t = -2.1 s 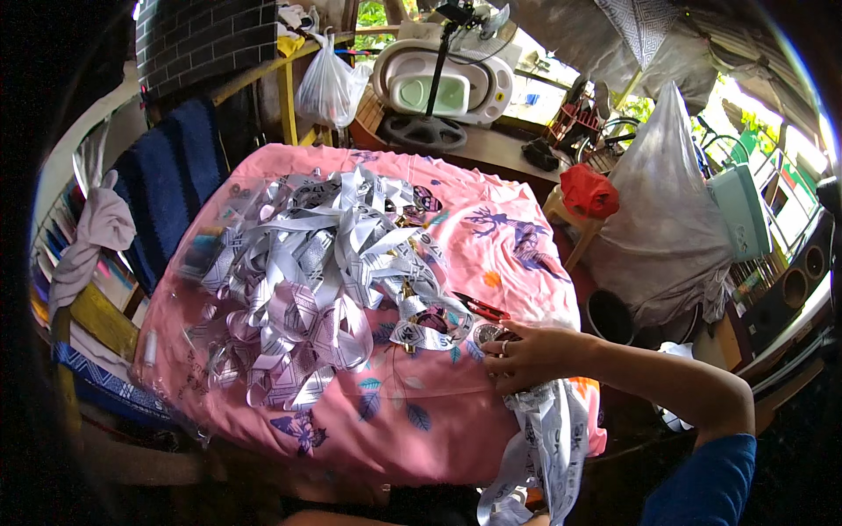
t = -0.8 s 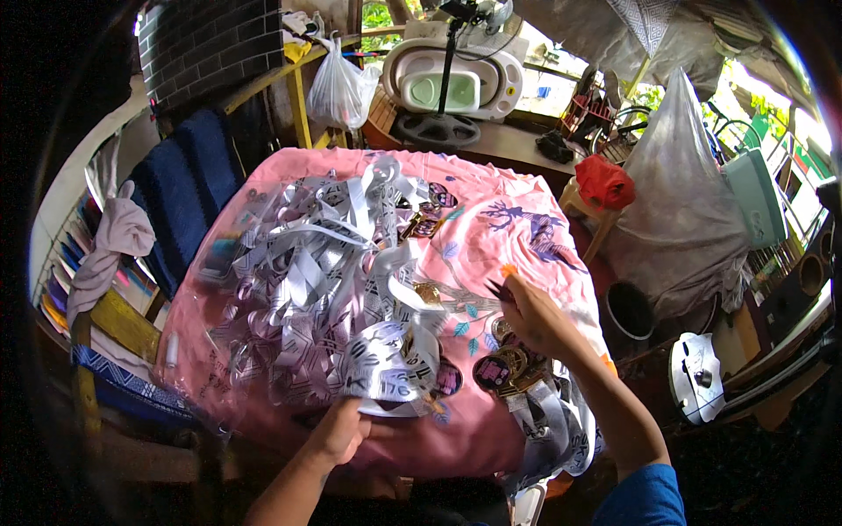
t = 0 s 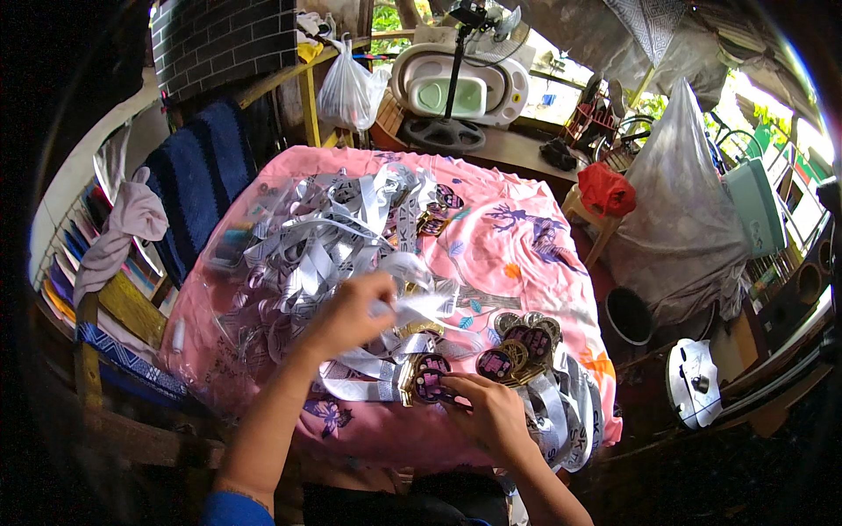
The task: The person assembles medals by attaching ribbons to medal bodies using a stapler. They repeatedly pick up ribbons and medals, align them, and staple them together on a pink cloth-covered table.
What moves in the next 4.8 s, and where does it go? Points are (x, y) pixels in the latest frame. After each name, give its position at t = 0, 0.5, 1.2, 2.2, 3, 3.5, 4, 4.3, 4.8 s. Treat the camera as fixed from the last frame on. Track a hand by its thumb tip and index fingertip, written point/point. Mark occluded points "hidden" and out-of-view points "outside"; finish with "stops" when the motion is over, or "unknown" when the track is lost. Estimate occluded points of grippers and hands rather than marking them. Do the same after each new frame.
red thread snips: (454, 398) (436, 398) (408, 397) (391, 400) (402, 385) (404, 384) (408, 364) (407, 381) (409, 365)
left hand: (393, 312)/(386, 304) (394, 415)/(403, 388) (419, 463)/(398, 424) (426, 475)/(397, 425) (436, 463)/(404, 399) (436, 462)/(404, 399) (430, 452)/(413, 390) (427, 457)/(410, 396) (428, 456)/(410, 399)
right hand: (445, 406)/(446, 382) (430, 414)/(434, 382) (443, 409)/(410, 380) (439, 413)/(401, 392) (442, 399)/(421, 378) (433, 396)/(406, 376) (447, 378)/(413, 360) (443, 390)/(412, 374) (446, 382)/(413, 363)

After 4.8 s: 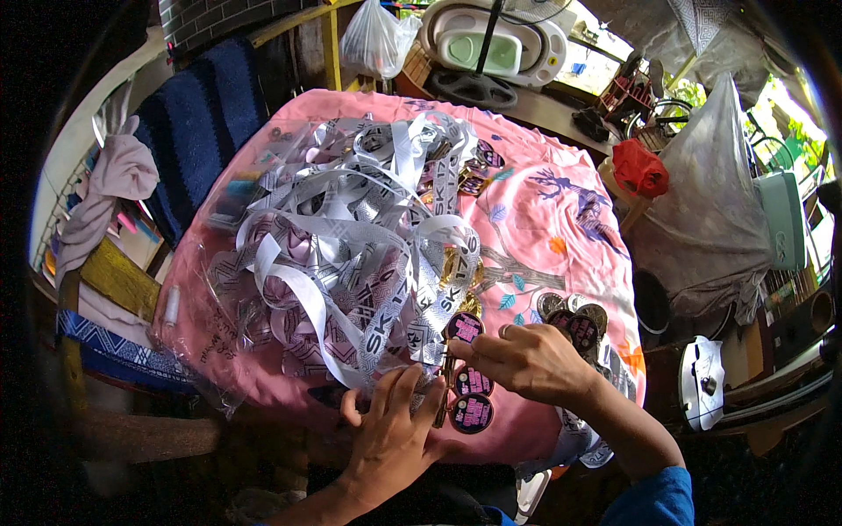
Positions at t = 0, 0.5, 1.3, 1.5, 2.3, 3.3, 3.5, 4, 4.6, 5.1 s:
red thread snips: (446, 348) (440, 341) (441, 351) (440, 355) (441, 368) (435, 341) (438, 345) (446, 352) (456, 362) hidden
left hand: (454, 446)/(441, 385) (469, 425)/(438, 352) (473, 432)/(438, 368) (474, 438)/(440, 374) (465, 450)/(440, 391) (409, 400)/(425, 362) (406, 396)/(428, 364) (438, 395)/(434, 352) (457, 450)/(457, 381) (457, 451)/(455, 387)
right hand: (485, 369)/(451, 347) (473, 352)/(446, 332) (472, 363)/(456, 346) (475, 368)/(445, 349) (487, 380)/(448, 361) (448, 347)/(461, 342) (449, 341)/(473, 342) (448, 339)/(471, 337) (460, 358)/(481, 361) (458, 365)/(480, 362)

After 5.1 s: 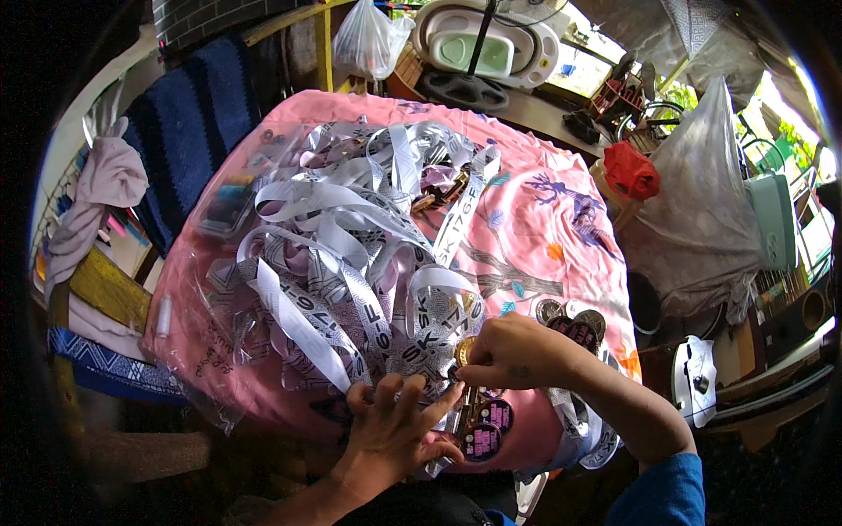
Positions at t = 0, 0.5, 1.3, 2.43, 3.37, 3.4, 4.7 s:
red thread snips: hidden hidden hidden (532, 446) (549, 420) (551, 417) hidden
gold medal with white ribbon: (480, 442) (480, 442) (480, 442) (493, 473) (507, 431) (508, 427) (577, 317)
left hand: (460, 459)/(456, 395) (459, 458)/(458, 394) (417, 461)/(419, 387) (456, 451)/(472, 430) (451, 421)/(462, 409) (452, 422)/(463, 411) outside/(566, 500)
right hand: (460, 374)/(481, 370) (461, 376)/(480, 370) (506, 482)/(495, 477) (488, 456)/(503, 459) (521, 430)/(534, 427) (522, 425)/(536, 421) (607, 346)/(613, 334)

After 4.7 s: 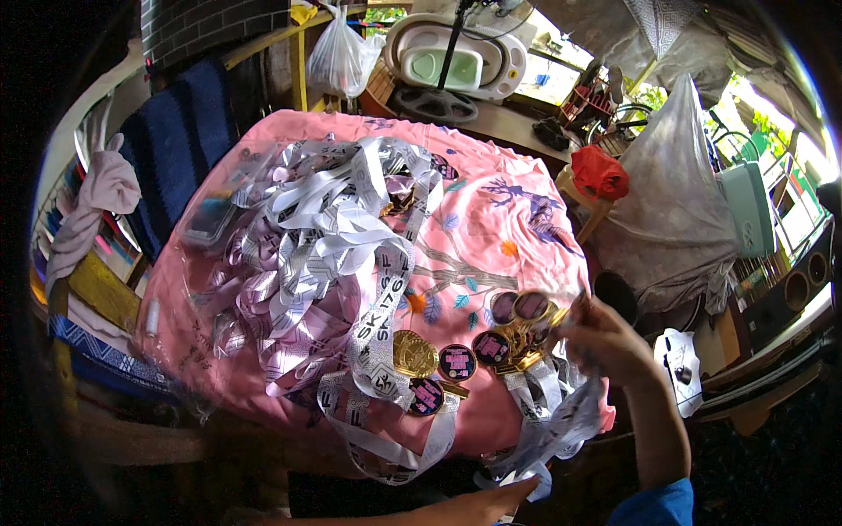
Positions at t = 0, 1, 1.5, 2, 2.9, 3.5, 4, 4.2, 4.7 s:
gold medal with white ribbon: (533, 308) (494, 307) stops
gold medal with white ribbon: (457, 362) (575, 387) (619, 270) (546, 316) stops
gold medal with white ribbon: (413, 354) (413, 354) (413, 354) (425, 373) (407, 372) (404, 370) (394, 369) (397, 370) (404, 373)
left hand: outside/(537, 488) (407, 414)/(417, 402) (404, 396)/(412, 376) (397, 439)/(400, 427) (398, 442)/(405, 441) (387, 446)/(390, 418) (401, 459)/(394, 429) (406, 459)/(393, 428) (394, 406)/(383, 393)
right hand: (562, 332)/(569, 321) (589, 348)/(606, 343) (679, 245)/(676, 213) (569, 373)/(583, 352) (415, 420)/(435, 421) (399, 401)/(434, 401) (380, 405)/(414, 398) (384, 401)/(414, 385) (427, 442)/(425, 381)

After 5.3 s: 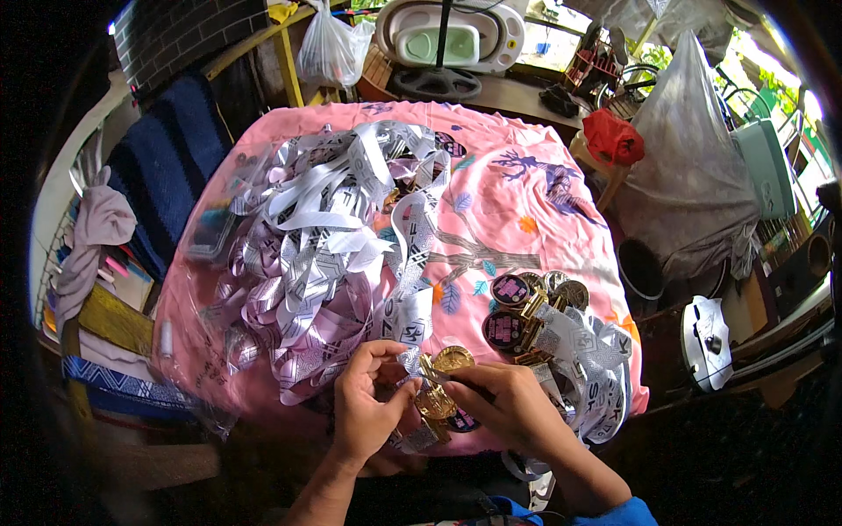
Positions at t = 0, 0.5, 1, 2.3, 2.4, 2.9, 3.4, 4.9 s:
red thread snips: (441, 376) (480, 322) hidden hidden hidden hidden hidden hidden
gold medal with white ribbon: (460, 418) (460, 418) (460, 418) (469, 409) (468, 407) (537, 457) (683, 503) hidden
gold medal with white ribbon: (437, 394) (447, 367) (458, 362) (454, 362) (454, 364) (537, 394) (659, 426) (546, 311)
left hand: (420, 382)/(402, 350) (424, 370)/(416, 332) (433, 373)/(453, 340) (447, 389)/(455, 345) (440, 386)/(449, 348) (424, 355)/(423, 354) (630, 458)/(651, 423) (425, 255)/(429, 203)
right hand: (451, 394)/(455, 380) (453, 347)/(468, 321) (479, 363)/(493, 345) (457, 424)/(490, 395) (456, 419)/(487, 390) (509, 453)/(526, 442) (736, 428)/(732, 412) (545, 315)/(531, 291)

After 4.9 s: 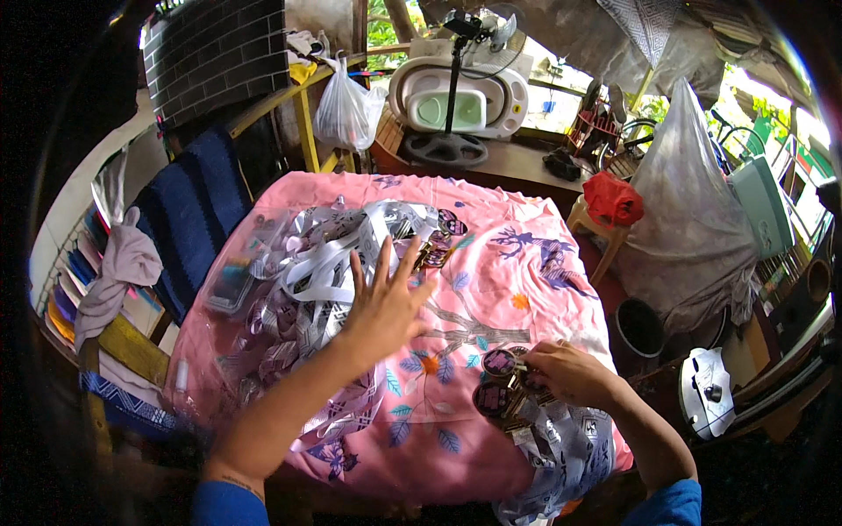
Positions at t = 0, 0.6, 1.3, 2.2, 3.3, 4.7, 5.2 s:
red thread snips: hidden (464, 249) hidden hidden (479, 187) hidden (404, 461)
bunch of medals with lilac ribbons: (292, 345) (292, 345) (318, 312) (323, 269) (353, 268) (313, 316) (314, 322)
bunch of medals with silver-white ribbons: (345, 250) (372, 220) stops
left hand: (426, 328)/(432, 282) (316, 243)/(338, 196) (316, 272)/(339, 265) (418, 242)/(420, 230) (420, 193)/(425, 184) (364, 421)/(362, 400) (378, 438)/(365, 429)
right hand: (535, 382)/(524, 361) (446, 275)/(455, 253) (439, 258)/(434, 241) (440, 244)/(450, 229) (466, 200)/(462, 188) (383, 431)/(404, 406) (396, 467)/(408, 455)

